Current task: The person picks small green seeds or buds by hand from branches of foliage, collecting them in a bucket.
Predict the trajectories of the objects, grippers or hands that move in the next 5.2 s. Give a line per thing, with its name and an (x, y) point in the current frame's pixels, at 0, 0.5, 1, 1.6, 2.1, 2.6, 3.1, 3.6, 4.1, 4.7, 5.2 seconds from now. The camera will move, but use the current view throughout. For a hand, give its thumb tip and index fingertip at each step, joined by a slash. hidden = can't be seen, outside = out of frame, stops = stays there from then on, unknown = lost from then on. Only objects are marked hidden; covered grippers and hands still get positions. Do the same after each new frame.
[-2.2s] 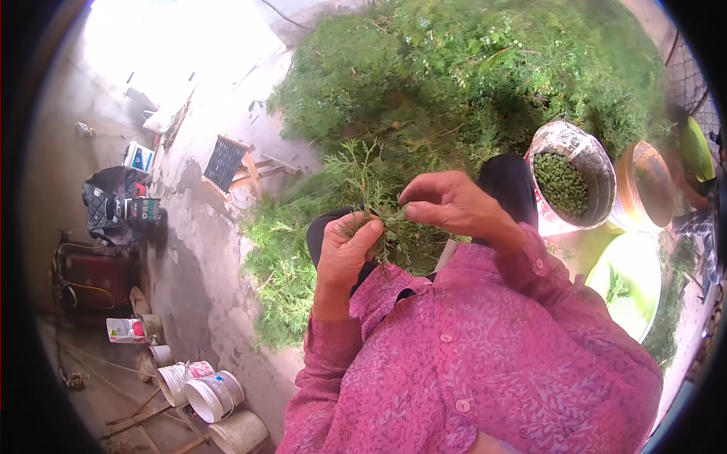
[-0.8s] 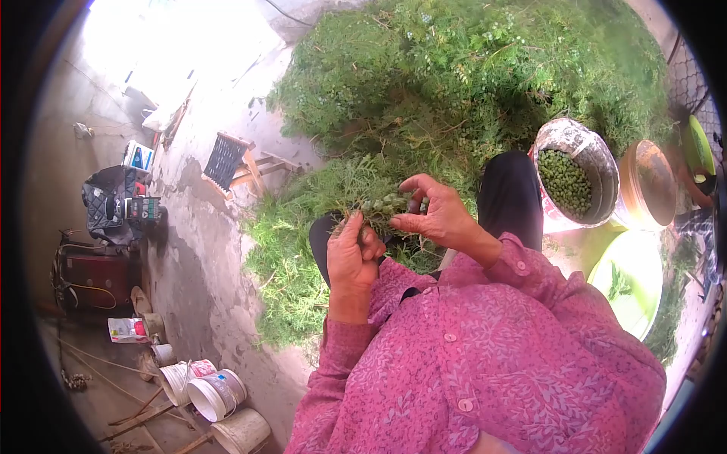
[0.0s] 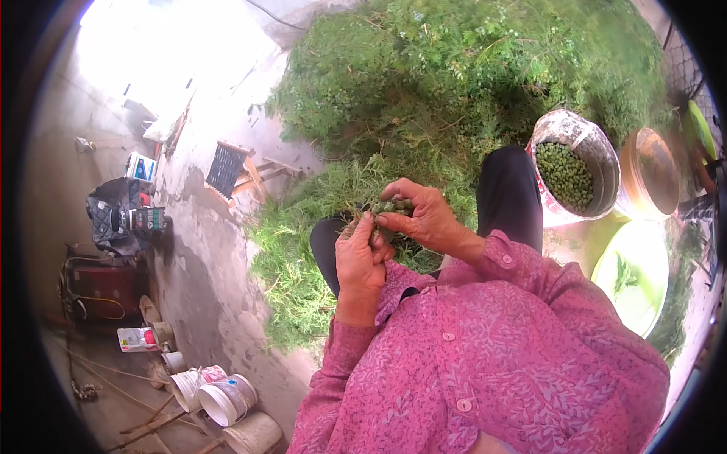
small green cypress sprig: (369, 200) (377, 208) (387, 195) (372, 212) (382, 200) (378, 204) (353, 216) hidden hidden hidden hidden
large cypress branch with woody stem: hidden hidden hidden hidden hidden hidden hidden (422, 210) (422, 210) (433, 192) (414, 162)
left hand: (367, 213)/(372, 221) (358, 216)/(357, 229) (384, 208)/(384, 220) (376, 225)/(378, 230) (365, 215)/(373, 222) (365, 222)/(372, 230) (349, 238)/(347, 241) (249, 248)/(227, 254) (428, 223)/(418, 216) (436, 219)/(432, 224) (422, 212)/(426, 211)
right hand: (382, 219)/(388, 200) (462, 139)/(463, 142) (463, 172)/(460, 146) (485, 136)/(489, 134) (442, 231)/(431, 201) (415, 234)/(410, 214) (451, 180)/(449, 178) (571, 150)/(585, 136) (464, 132)/(469, 126) (484, 127)/(487, 127) (417, 182)/(412, 195)

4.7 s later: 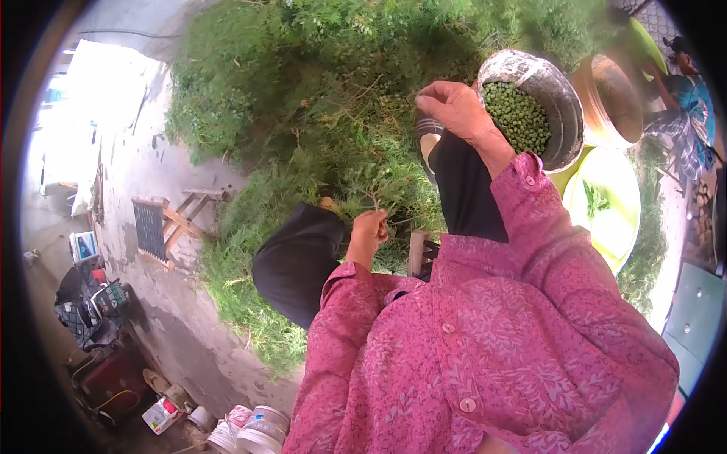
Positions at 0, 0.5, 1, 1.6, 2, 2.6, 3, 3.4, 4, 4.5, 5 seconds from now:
large cypress branch with woody stem: (373, 182) (341, 177) (330, 185) (310, 226) (293, 251) (275, 280) (278, 293) (274, 285) (273, 297) (226, 322) (216, 332)
left hand: (386, 212)/(383, 220) (374, 243)/(378, 239) (318, 266)/(315, 248) (274, 260)/(279, 257) (276, 277)/(284, 276) (262, 311)/(266, 311) (274, 332)/(269, 318) (281, 323)/(277, 308) (288, 336)/(279, 324) (234, 371)/(236, 354) (231, 369)/(239, 364)
right hand: (422, 101)/(424, 98) (355, 206)/(353, 218) (348, 266)/(350, 257) (391, 272)/(389, 253) (356, 262)/(349, 233) (384, 178)/(374, 167) (346, 267)/(331, 251) (352, 293)/(329, 249) (349, 253)/(348, 235) (582, 88)/(580, 77) (523, 129)/(525, 125)

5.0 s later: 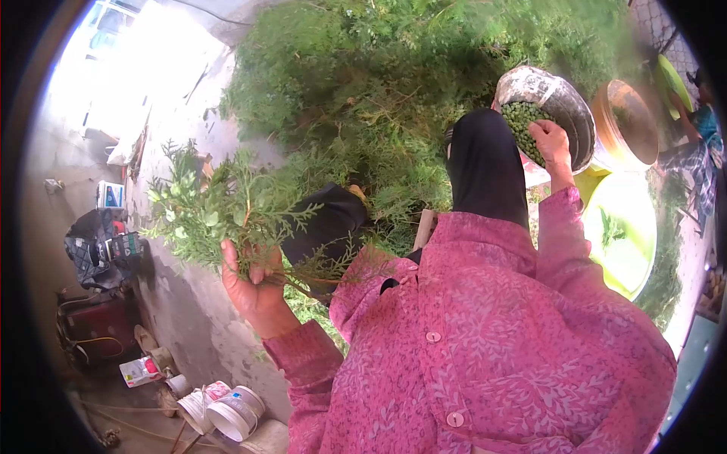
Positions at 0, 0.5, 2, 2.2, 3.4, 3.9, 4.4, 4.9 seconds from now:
large cypress branch with woody stem: (227, 213) (214, 221) (326, 71) (321, 66) (312, 66) (315, 62) (308, 69) (311, 67)
red and white bucket of green seeds: (543, 123) (535, 117) (515, 110) stops
left hand: (226, 244)/(234, 245) (216, 237)/(222, 225) (314, 71)/(321, 69) (309, 70)/(317, 70) (297, 71)/(302, 75) (303, 65)/(311, 72) (291, 71)/(302, 77) (307, 69)/(311, 74)
right hand: (529, 126)/(533, 126) (511, 85)/(508, 89) (336, 67)/(331, 58) (352, 43)/(351, 42) (344, 47)/(342, 47) (340, 39)/(338, 43) (361, 20)/(359, 24) (337, 45)/(334, 47)

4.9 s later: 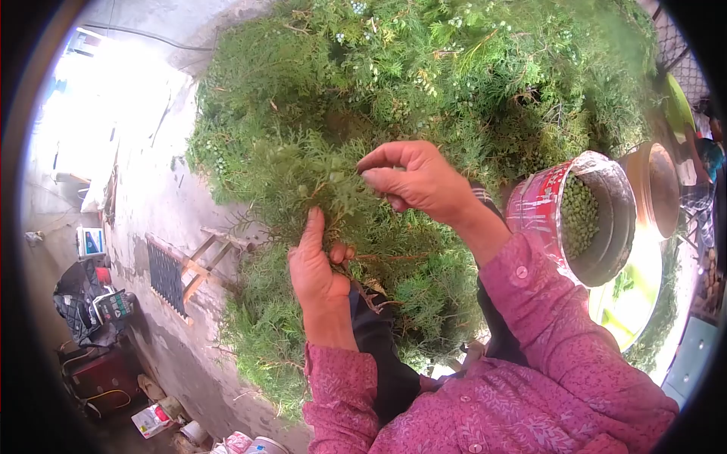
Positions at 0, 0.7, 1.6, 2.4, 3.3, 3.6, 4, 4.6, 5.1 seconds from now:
large cypress branch with woody stem: (318, 202) (328, 200) (332, 196) (326, 201) (314, 204) (286, 221) (285, 220) (328, 189) (357, 192)
left hand: (312, 211)/(320, 214) (325, 207)/(335, 206) (331, 206)/(328, 206) (305, 205)/(315, 202) (302, 221)/(303, 228) (269, 246)/(272, 223) (282, 247)/(290, 224) (319, 220)/(335, 209) (286, 213)/(278, 201)
right hand: (369, 176)/(359, 170) (363, 196)/(369, 189) (355, 207)/(356, 195) (374, 151)/(353, 184) (394, 154)/(394, 149) (608, 179)/(613, 169) (382, 215)/(382, 207) (353, 172)/(351, 169) (367, 177)/(361, 155)

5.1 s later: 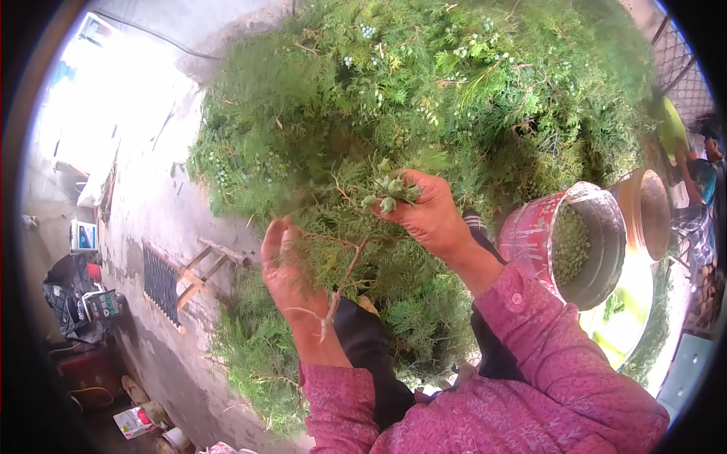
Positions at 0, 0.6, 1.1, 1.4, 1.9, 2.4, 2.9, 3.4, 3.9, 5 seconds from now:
large cypress branch with woody stem: (366, 221) (350, 247) (348, 256) (336, 258) (342, 252) (340, 253) (337, 258) (344, 255) (348, 258) (346, 266)
left hand: (295, 236)/(286, 223) (347, 248)/(332, 226) (348, 247)/(339, 232) (330, 242)/(328, 235) (337, 240)/(333, 231) (332, 245)/(327, 238) (334, 251)/(329, 243) (335, 244)/(337, 240) (342, 246)/(342, 237) (329, 255)/(334, 240)
right hand: (375, 208)/(370, 187) (339, 239)/(337, 224) (342, 236)/(345, 231) (362, 208)/(366, 204) (340, 243)/(347, 237) (375, 183)/(367, 174) (340, 240)/(336, 214) (332, 238)/(346, 208) (333, 231)/(340, 203) (358, 246)/(341, 223)

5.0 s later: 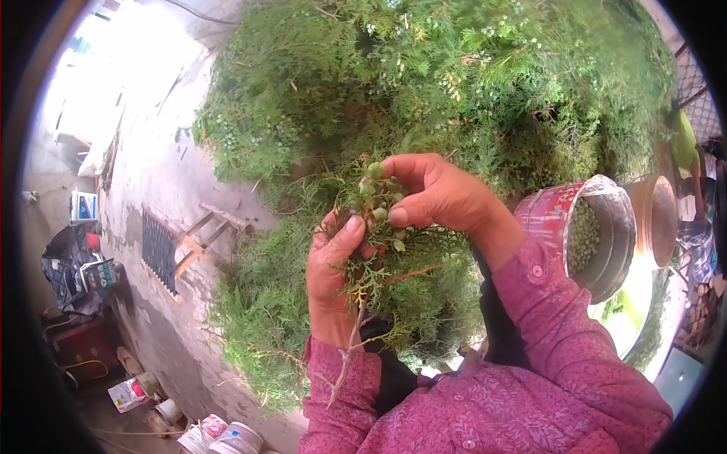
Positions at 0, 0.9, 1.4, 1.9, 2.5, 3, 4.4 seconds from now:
large cypress branch with woody stem: (373, 233) (370, 228) (371, 228) (380, 241) (350, 225) (353, 225) (362, 223)
left hand: (355, 219)/(360, 203) (356, 209)/(346, 202) (355, 207)/(349, 199) (367, 223)/(368, 215) (311, 204)/(323, 204) (324, 202)/(330, 194) (357, 202)/(356, 194)
right hand: (389, 210)/(369, 184) (381, 201)/(371, 177) (374, 195)/(365, 180) (395, 215)/(386, 211) (372, 205)/(369, 202) (373, 210)/(368, 195) (382, 195)/(382, 188)

